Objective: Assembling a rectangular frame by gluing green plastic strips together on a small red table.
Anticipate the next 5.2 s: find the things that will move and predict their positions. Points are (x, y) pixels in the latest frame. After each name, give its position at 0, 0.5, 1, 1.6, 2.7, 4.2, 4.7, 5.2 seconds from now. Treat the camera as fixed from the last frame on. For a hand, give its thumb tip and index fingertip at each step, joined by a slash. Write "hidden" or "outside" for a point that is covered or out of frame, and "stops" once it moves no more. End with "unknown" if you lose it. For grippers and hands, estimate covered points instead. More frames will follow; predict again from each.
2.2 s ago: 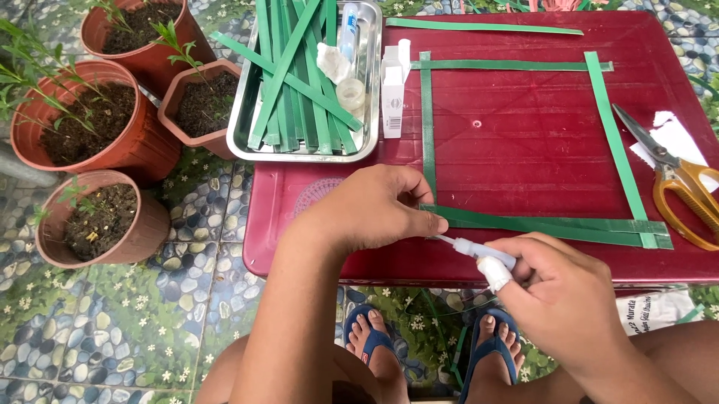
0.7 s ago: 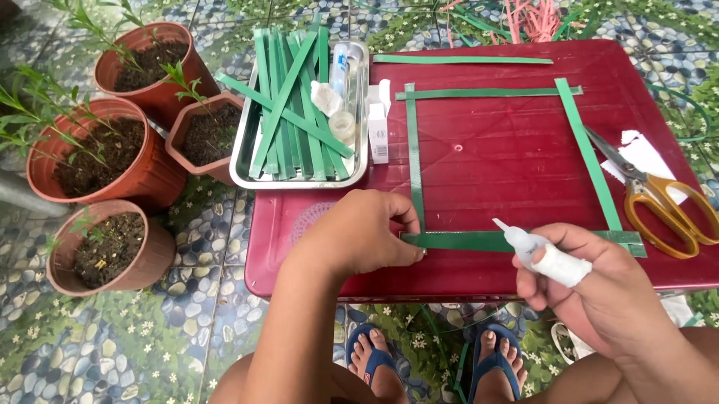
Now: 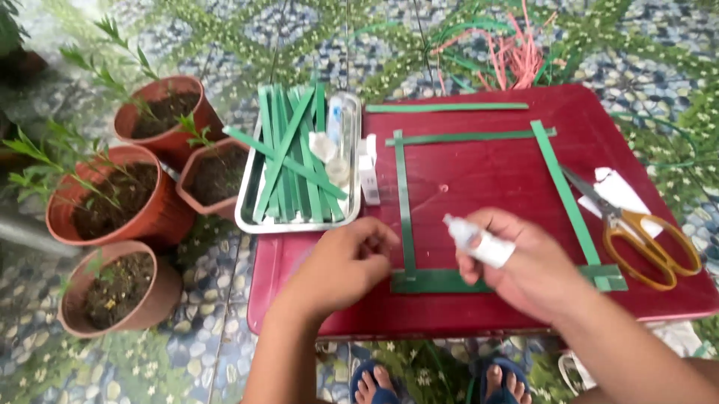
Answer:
small white glue bottle: (464, 232) (448, 246) (450, 246) (453, 249) (335, 184) (337, 189) stops
left hand: (382, 264)/(397, 253) (406, 219)/(386, 156) (440, 237)/(426, 174) (448, 231)/(438, 194) (351, 196)/(336, 213) (355, 205)/(340, 211) (342, 208)/(335, 210) (346, 208)/(336, 208)
right hand: (464, 243)/(462, 238) (456, 255)/(451, 250) (453, 254)/(452, 250) (451, 260)/(449, 252) (495, 230)/(471, 210) (499, 222)/(478, 205) stops

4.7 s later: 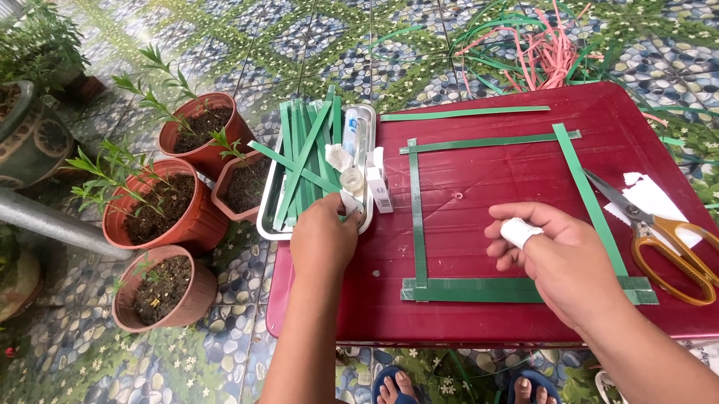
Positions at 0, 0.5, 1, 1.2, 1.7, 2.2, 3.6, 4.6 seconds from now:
left hand: (355, 217)/(348, 220) (358, 217)/(349, 218) (344, 227)/(331, 215) (382, 272)/(384, 266) (395, 292)/(403, 276) (391, 287)/(402, 284) (400, 290)/(405, 285) (407, 288)/(406, 285)
right hand: (509, 233)/(487, 215) (511, 235)/(487, 215) (490, 248)/(480, 224) (473, 287)/(455, 263) (458, 309)/(448, 293) (463, 312)/(447, 299) (470, 318)/(446, 305) (477, 323)/(449, 306)

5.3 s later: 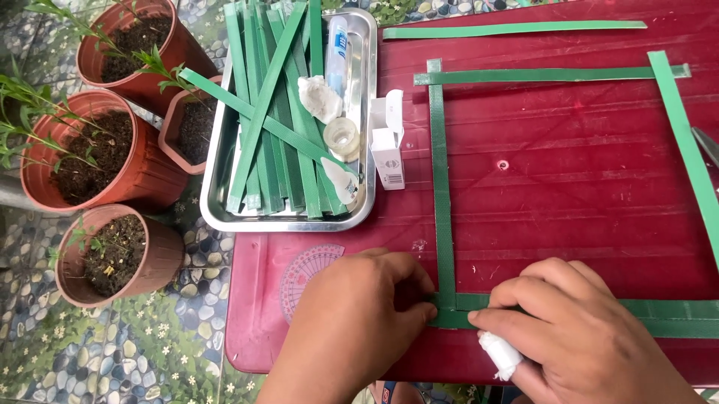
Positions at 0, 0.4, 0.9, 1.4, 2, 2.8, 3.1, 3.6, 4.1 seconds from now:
left hand: (423, 313)/(425, 297) (428, 316)/(436, 288) (424, 311)/(452, 277) (424, 321)/(421, 297) (420, 318)/(424, 301) (424, 315)/(416, 310) (429, 318)/(414, 308) (428, 323)/(421, 309) (426, 313)/(447, 278)

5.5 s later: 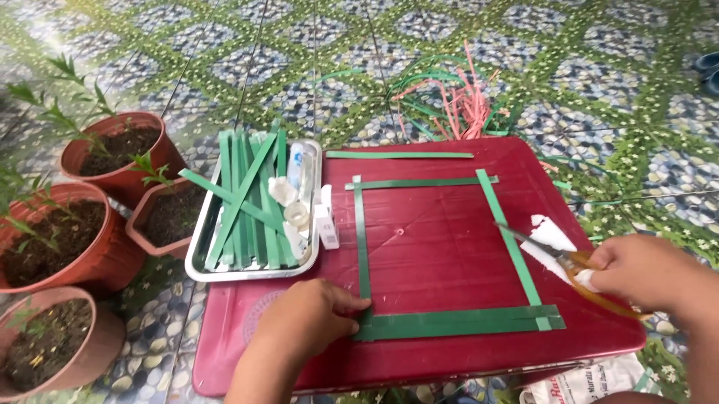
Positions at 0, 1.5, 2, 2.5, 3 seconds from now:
yellow-handled scissors: (571, 266) (462, 238) (439, 251) (418, 259) (389, 290)
right hand: (595, 281)/(600, 285) (462, 304)/(431, 247) (454, 329)/(417, 273) (402, 282)/(398, 273) (368, 316)/(366, 321)

